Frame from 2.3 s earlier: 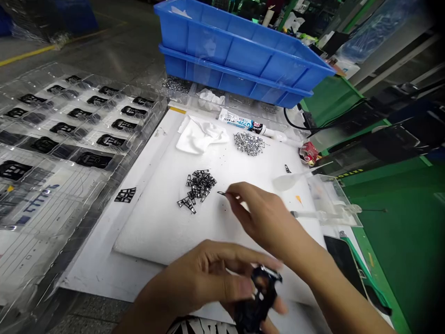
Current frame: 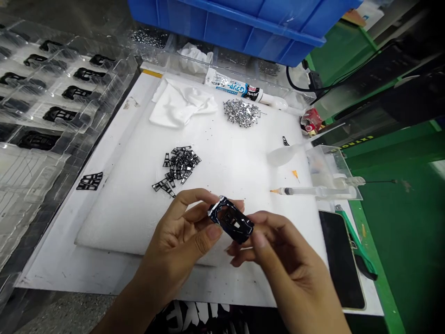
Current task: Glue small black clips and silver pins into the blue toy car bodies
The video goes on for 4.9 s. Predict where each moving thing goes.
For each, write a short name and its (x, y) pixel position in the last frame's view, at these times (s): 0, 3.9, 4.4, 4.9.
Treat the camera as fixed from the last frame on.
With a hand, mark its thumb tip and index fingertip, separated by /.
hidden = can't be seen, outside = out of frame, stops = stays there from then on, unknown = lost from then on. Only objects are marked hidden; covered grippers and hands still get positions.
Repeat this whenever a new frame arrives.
blue toy car body: (231, 220) hidden (237, 230) (235, 230)
small silver pin: hidden hidden (297, 227) (238, 202)
right hand: (253, 228)/(246, 224) (260, 113)/(265, 106) (335, 229)/(314, 225) (245, 202)/(244, 209)

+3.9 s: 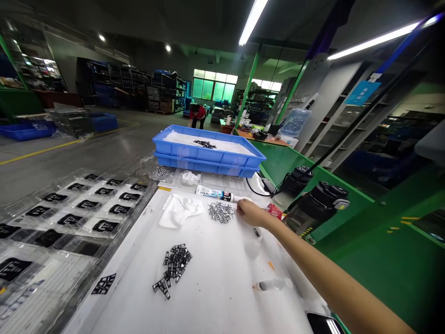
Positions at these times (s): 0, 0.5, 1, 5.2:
blue toy car body: hidden (214, 330) (213, 331) (197, 310)
small silver pin: hidden (233, 309) (216, 300) hidden
right hand: (233, 212)/(236, 207) (244, 306)/(243, 308) (219, 298)/(222, 308) unknown

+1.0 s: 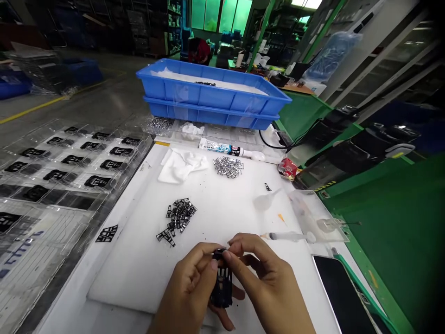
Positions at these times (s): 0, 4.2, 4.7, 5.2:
blue toy car body: (222, 278) (204, 258) stops
translucent glue bottle with long nozzle: (263, 202) hidden hidden (282, 188)
left hand: (224, 252)/(228, 253) (211, 250)/(218, 255) (212, 249)/(218, 253) (216, 249)/(221, 259)

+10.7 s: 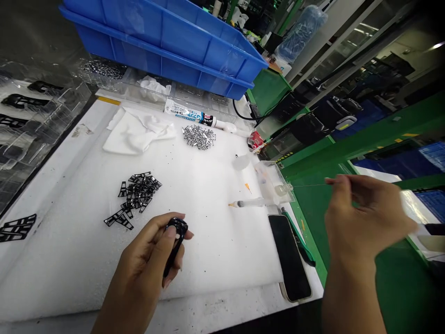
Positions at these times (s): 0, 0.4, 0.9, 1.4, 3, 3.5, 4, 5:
blue toy car body: (174, 243) (179, 237) (185, 240) (186, 239) (184, 238) stops
clear syringe with orange tip: (250, 203) (254, 202) (249, 192) (231, 209) (241, 219) hidden hidden (247, 224)
thin wire applicator: (311, 185) (293, 181) stops
left hand: (180, 222)/(185, 219) (175, 221)/(181, 205) (177, 225)/(185, 204) (177, 227)/(186, 206) (177, 226)/(184, 205) stops
right hand: (332, 175)/(335, 174) (245, 212)/(249, 193) (302, 146)/(251, 188) (248, 181)/(231, 203) (245, 190)/(240, 213) unknown

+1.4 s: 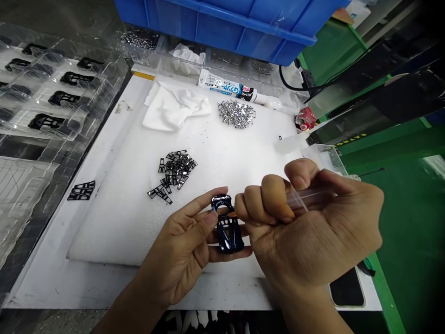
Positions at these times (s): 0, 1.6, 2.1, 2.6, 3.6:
clear syringe with orange tip: (299, 199) (302, 211) hidden hidden (306, 218)
right hand: (325, 164)/(303, 191) (314, 176)/(313, 204) unknown

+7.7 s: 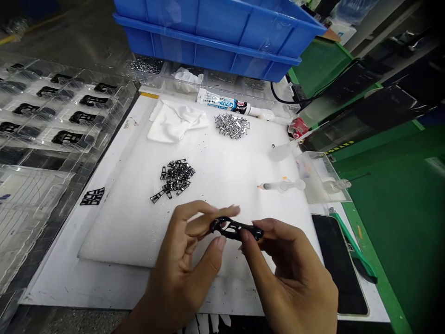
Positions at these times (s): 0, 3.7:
blue toy car body: (236, 229) outside
right hand: (246, 235)/(254, 225) (255, 105)/(263, 103)

